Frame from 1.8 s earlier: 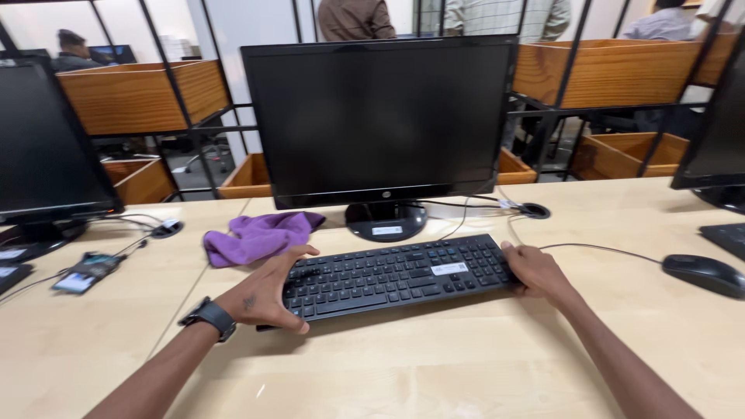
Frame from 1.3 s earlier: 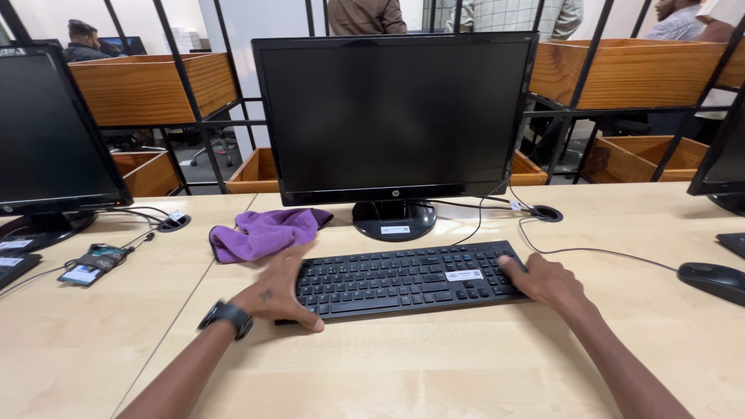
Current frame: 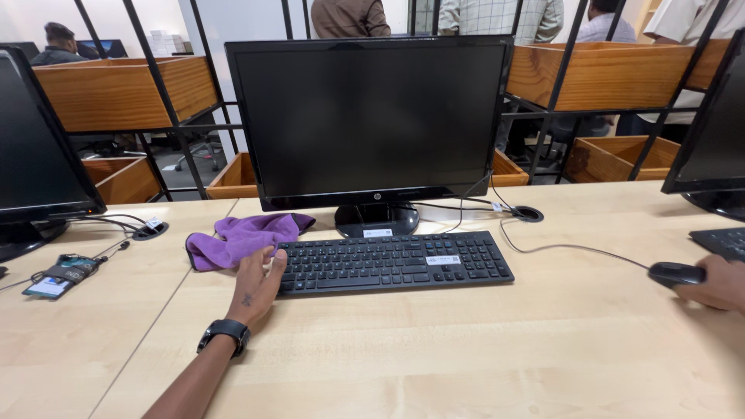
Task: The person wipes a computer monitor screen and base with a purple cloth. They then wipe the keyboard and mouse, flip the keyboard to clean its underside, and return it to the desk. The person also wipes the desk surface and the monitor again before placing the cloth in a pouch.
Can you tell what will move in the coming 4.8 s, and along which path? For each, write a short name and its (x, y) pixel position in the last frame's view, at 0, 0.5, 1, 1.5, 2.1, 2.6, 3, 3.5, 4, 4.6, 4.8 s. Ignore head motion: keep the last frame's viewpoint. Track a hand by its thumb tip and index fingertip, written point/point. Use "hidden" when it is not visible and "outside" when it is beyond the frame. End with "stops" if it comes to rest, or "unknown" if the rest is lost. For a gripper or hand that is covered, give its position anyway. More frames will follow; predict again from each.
black wired mouse: (687, 277) (529, 257) (534, 261) (551, 271) stops
purple and grey cloth: (244, 239) (244, 239) (255, 235) (263, 237) (241, 245) (328, 300) (347, 307) (353, 317) (374, 268) (353, 227) (360, 250)
left hand: (282, 253)/(272, 251) (280, 250)/(270, 247) (247, 248)/(239, 221) (238, 265)/(235, 232) (279, 239)/(289, 199) (262, 186)/(252, 200) (248, 236)/(269, 233) (291, 265)/(275, 254) (285, 265)/(307, 235) (239, 158)/(245, 174) (303, 171)/(303, 197)
right hand: (667, 297)/(694, 266) (516, 264)/(528, 242) (534, 235)/(549, 223) (455, 244)/(466, 224) (300, 256)/(312, 188) (360, 287)/(347, 257) (476, 267)/(458, 243) (409, 291)/(434, 274) (430, 222)/(419, 203) (472, 144)/(473, 161) (425, 150)/(423, 169)

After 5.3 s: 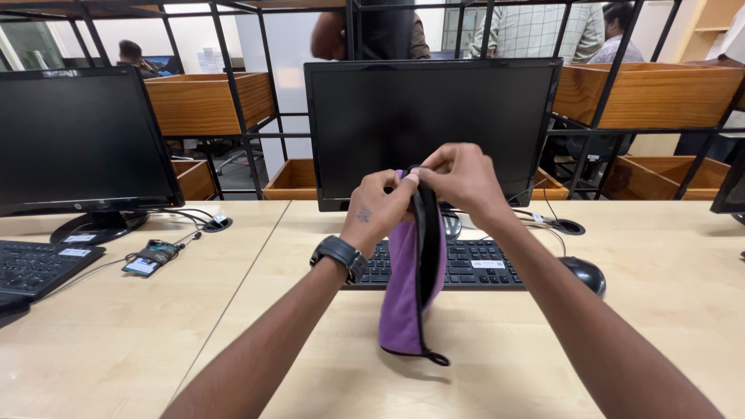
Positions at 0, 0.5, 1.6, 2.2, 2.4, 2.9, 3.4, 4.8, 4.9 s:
purple and grey cloth: (413, 265) (423, 265) (428, 229) (356, 250) (339, 257) (254, 273) (205, 286) (173, 306) (168, 309)
small dark packet with white label: (150, 258) (150, 258) (150, 258) (150, 258) (150, 258) (150, 258) hidden (217, 239) (231, 236)
left hand: (414, 172)/(414, 197) (413, 209)/(429, 190) (403, 212)/(365, 160) (342, 213)/(359, 210) (333, 216)/(344, 214) (252, 232)/(260, 221) (199, 244)/(207, 231) (191, 305)/(197, 281) (188, 303)/(196, 281)
right hand: (420, 172)/(425, 172) (425, 196)/(413, 187) (423, 153)/(418, 151) (396, 222)/(404, 200) (370, 233)/(383, 205) (284, 247)/(302, 213) (259, 270)/(270, 246) (255, 248)/(263, 236) (270, 241)/(275, 227)

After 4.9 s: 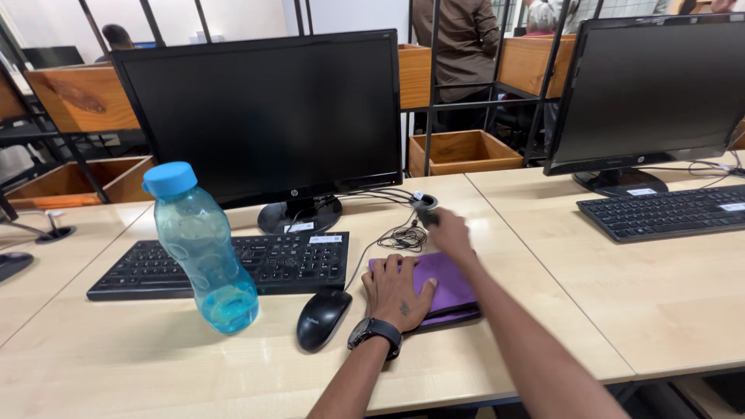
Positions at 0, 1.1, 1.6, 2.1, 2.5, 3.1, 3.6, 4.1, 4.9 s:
purple and grey cloth: (433, 289) (433, 289) (433, 289) (433, 289) (433, 289) (434, 285) (489, 258) (487, 261) (471, 269)
small dark packet with white label: (426, 215) (554, 193) stops
tangled black earphones: (404, 237) (404, 237) (393, 239) (465, 208) (550, 207) stops
blue water bottle: (203, 250) (203, 250) (203, 250) (203, 250) (203, 250) (203, 250) (203, 250) (226, 205) (512, 173)
left hand: (434, 284)/(415, 263) (432, 291)/(411, 269) (431, 293)/(410, 267) (436, 293)/(415, 269) (434, 292)/(414, 267) (386, 287)/(393, 261) (262, 306)/(193, 294) (280, 275)/(239, 240) (499, 225)/(475, 194)
right hand: (430, 221)/(428, 207) (525, 223)/(537, 216) (396, 250)/(392, 223) (497, 205)/(489, 196) (500, 224)/(507, 220) (403, 285)/(409, 256) (441, 253)/(461, 231) (438, 254)/(458, 233) (485, 225)/(519, 209)

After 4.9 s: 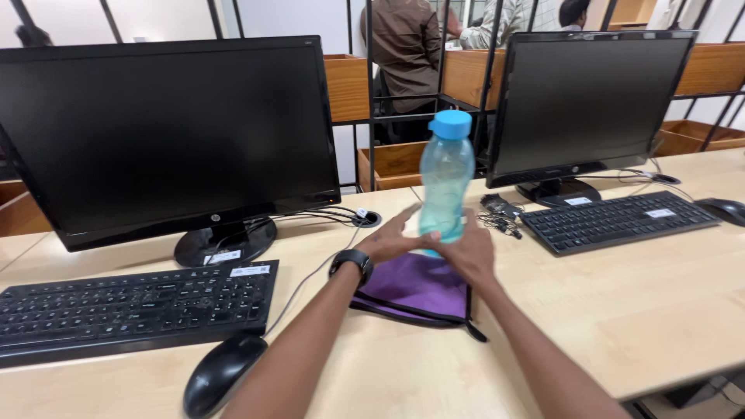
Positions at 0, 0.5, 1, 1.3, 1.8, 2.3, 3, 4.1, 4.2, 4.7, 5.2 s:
purple and grey cloth: (417, 286) (417, 286) (417, 280) (420, 274) (423, 272) (436, 276) (444, 280) (450, 278) (474, 280) (476, 279) (496, 280)
blue water bottle: (445, 184) (509, 185) (506, 194) stops
black keyboard with white corner label: (122, 310) (122, 310) (122, 310) (122, 310) (122, 310) (122, 310) (113, 300) (197, 310) (204, 309) (170, 323) (170, 323)
glossy black wired mouse: (221, 375) (221, 375) (221, 375) (221, 375) (221, 375) (221, 375) (221, 375) (221, 375) (221, 375) (297, 361) (404, 288)
left hand: (436, 238)/(415, 206) (211, 246)/(192, 230) (39, 322)/outside (67, 328)/(4, 318) (85, 329)/(42, 312) (103, 335)/(51, 318) (106, 337)/(50, 311) (191, 338)/(140, 287) (208, 335)/(157, 286) (354, 366)/(327, 321) (421, 258)/(441, 271)
right hand: (424, 238)/(458, 220) (480, 237)/(515, 223) (378, 272)/(399, 237) (367, 282)/(382, 254) (367, 286)/(387, 254) (379, 297)/(397, 258) (387, 307)/(406, 265) (388, 273)/(411, 250) (407, 270)/(432, 249) (421, 276)/(439, 254) (450, 261)/(468, 258)

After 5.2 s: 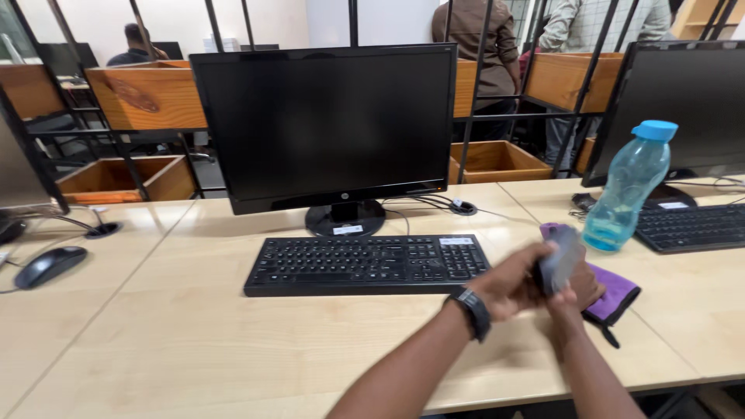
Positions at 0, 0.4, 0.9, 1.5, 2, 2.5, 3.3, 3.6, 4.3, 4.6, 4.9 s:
purple and grey cloth: (595, 279) (477, 206) (342, 229) (360, 229) (358, 261) (382, 276) (436, 251) (469, 236) (530, 251) (518, 262) (518, 262)
glossy black wired mouse: (559, 261) (368, 226) (334, 250) (343, 251) (334, 260) (322, 271) (264, 254) (246, 251) (227, 255) (327, 214) (377, 206)
left hand: (551, 243)/(558, 259) (359, 204)/(385, 217) (340, 221)/(371, 230) (335, 210)/(371, 223) (335, 203)/(379, 231) (341, 248)/(358, 249) (298, 231)/(291, 244) (274, 223)/(270, 238) (244, 216)/(243, 226) (317, 185)/(324, 188) (366, 186)/(368, 189)
right hand: (550, 256)/(569, 255) (470, 241)/(472, 240) (338, 249)/(348, 215) (370, 250)/(358, 235) (363, 268)/(354, 234) (370, 272)/(363, 240) (428, 232)/(419, 221) (478, 223)/(462, 206) (519, 246)/(531, 241) (439, 201)/(454, 185) (376, 237)/(381, 180)

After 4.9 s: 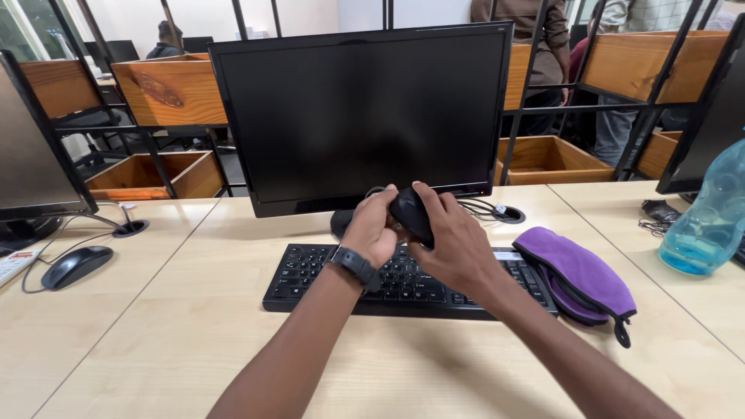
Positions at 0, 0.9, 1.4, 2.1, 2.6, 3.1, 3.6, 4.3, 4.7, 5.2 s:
purple and grey cloth: (575, 276) (575, 276) (571, 279) (600, 280) (600, 280) (594, 273) (448, 140) (277, 257) (395, 244) (281, 248)
black keyboard with white corner label: (410, 279) (410, 279) (410, 279) (403, 280) (391, 266) (395, 259) (401, 260) stops
glossy black wired mouse: (411, 216) (647, 261) (658, 281) stops
left hand: (394, 186)/(396, 189) (359, 251)/(346, 242) (334, 273)/(293, 250) (311, 263)/(275, 260) (286, 246)/(282, 263) (253, 238)/(263, 243) (246, 241)/(269, 241) (249, 249)/(273, 245) (252, 241)/(264, 242) (253, 243)/(276, 245)
right hand: (405, 247)/(413, 180) (622, 268)/(641, 244) (542, 252)/(550, 240) (491, 259)/(523, 269) (486, 252)/(520, 260) (552, 266)/(576, 253) (451, 190)/(447, 151) (267, 242)/(293, 214) (386, 215)/(404, 213) (248, 244)/(249, 210)

